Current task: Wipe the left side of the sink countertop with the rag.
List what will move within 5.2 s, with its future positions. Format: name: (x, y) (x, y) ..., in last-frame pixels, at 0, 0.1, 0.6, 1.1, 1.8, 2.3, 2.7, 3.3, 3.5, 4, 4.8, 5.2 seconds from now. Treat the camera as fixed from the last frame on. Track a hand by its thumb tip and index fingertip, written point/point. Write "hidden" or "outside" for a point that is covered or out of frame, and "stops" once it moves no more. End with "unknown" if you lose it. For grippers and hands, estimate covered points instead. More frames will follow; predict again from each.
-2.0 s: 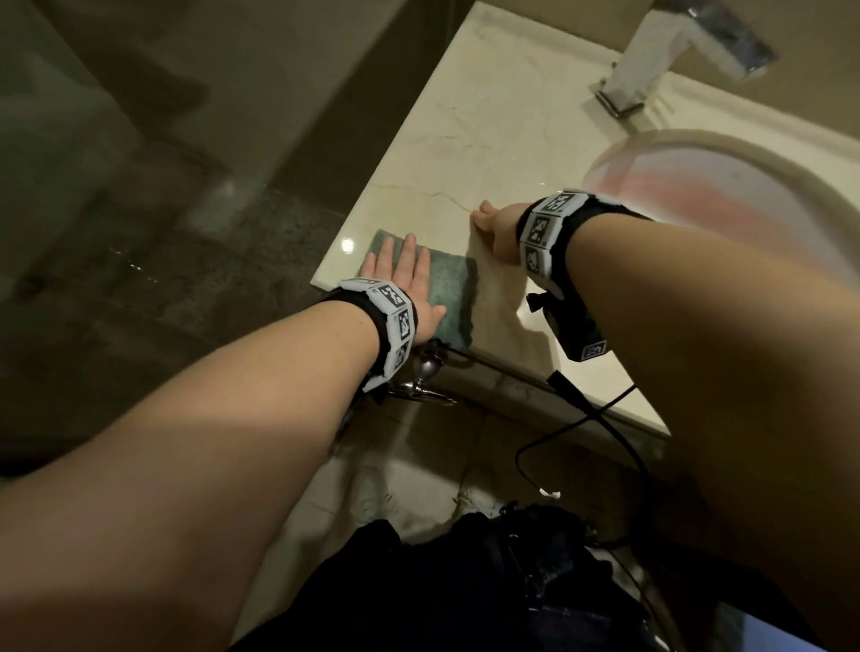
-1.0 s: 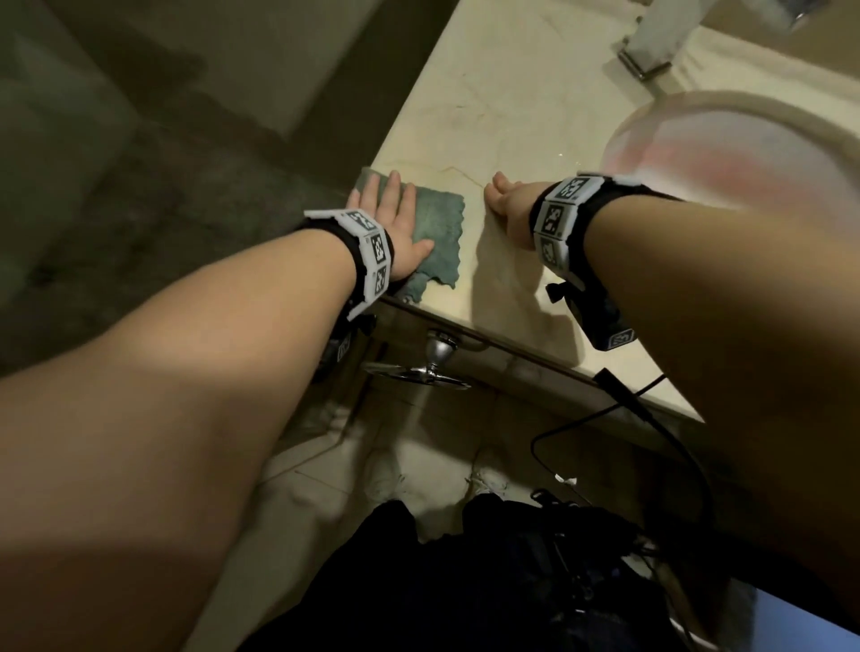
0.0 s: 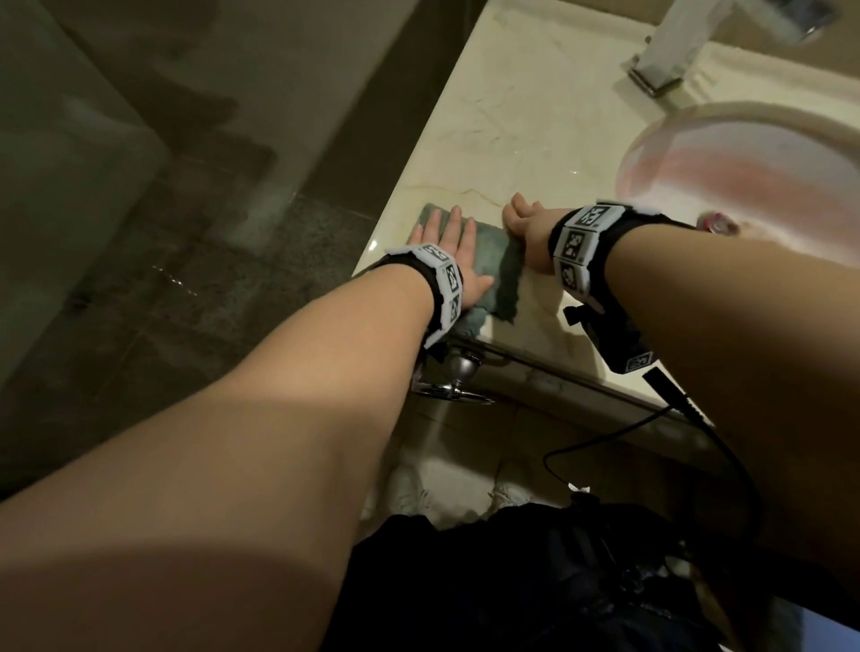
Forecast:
green cleaning rag: (470, 266) (459, 253) (439, 260) (449, 253) outside (525, 31) (569, 33) (510, 14) (510, 38) (523, 15) (512, 45) (521, 12)
left hand: (487, 278)/(467, 218) (476, 263)/(453, 205) (456, 269)/(433, 211) (458, 249)/(440, 210) outside (535, 35)/(516, 8) (570, 46)/(567, 15) (505, 27)/outside (507, 50)/(500, 17) (521, 27)/outside (510, 58)/(503, 25) (523, 23)/outside
right hand: (537, 254)/(514, 197) (537, 251)/(510, 204) (542, 245)/(517, 204) (594, 214)/(581, 179) (603, 92)/(610, 88) (568, 81)/(578, 54) (568, 81)/(578, 61) (569, 79)/(578, 51) stops

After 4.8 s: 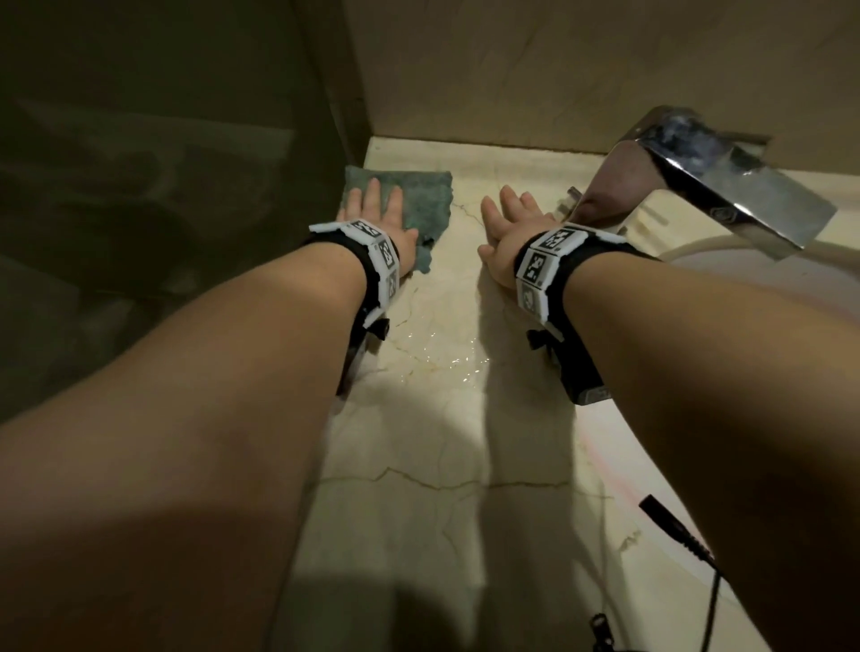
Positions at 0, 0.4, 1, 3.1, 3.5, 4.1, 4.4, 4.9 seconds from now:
green cleaning rag: (406, 208) (408, 162) (406, 214) hidden (456, 189) (405, 212) (435, 221) (444, 201)
left hand: (407, 228)/(390, 184) (413, 179)/(394, 142) (405, 234)/(389, 189) unknown
right hand: (481, 243)/(485, 196) (481, 244)/(484, 196) (480, 239)/(483, 195) (472, 245)/(505, 180) stops

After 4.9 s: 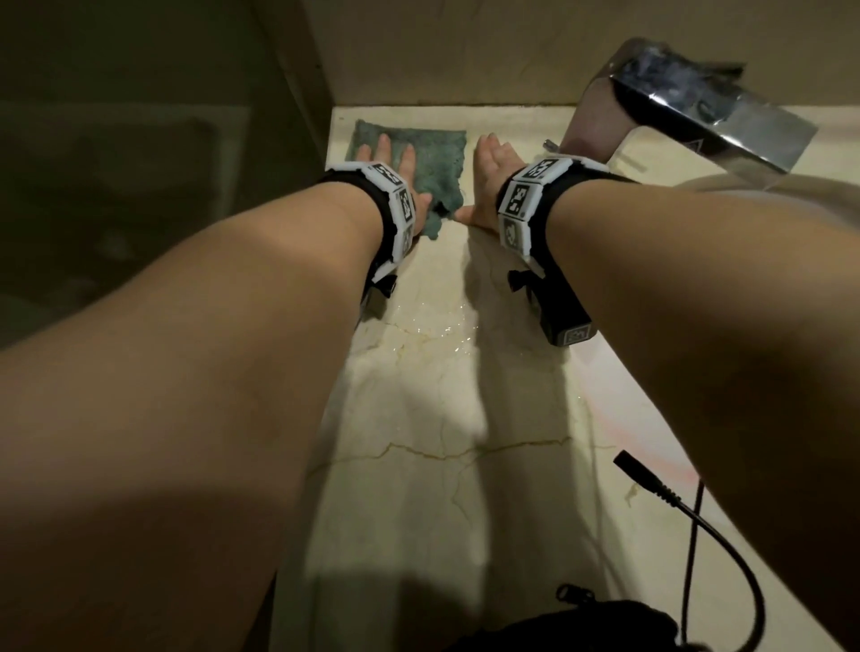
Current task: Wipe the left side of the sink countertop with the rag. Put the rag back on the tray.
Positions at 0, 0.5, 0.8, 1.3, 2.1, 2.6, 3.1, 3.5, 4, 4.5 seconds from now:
green cleaning rag: (418, 169) (416, 215) (402, 216) (407, 203) (682, 79) outside outside outside outside outside
left hand: (423, 194)/(403, 144) (403, 220)/(379, 198) (369, 236)/(354, 196) (368, 208)/(359, 175) (672, 84)/outside outside outside outside outside outside
right hand: (448, 212)/(481, 138) (481, 188)/(482, 163) (433, 258)/(433, 196) (441, 189)/(436, 160) (819, 31)/outside outside outside outside outside outside

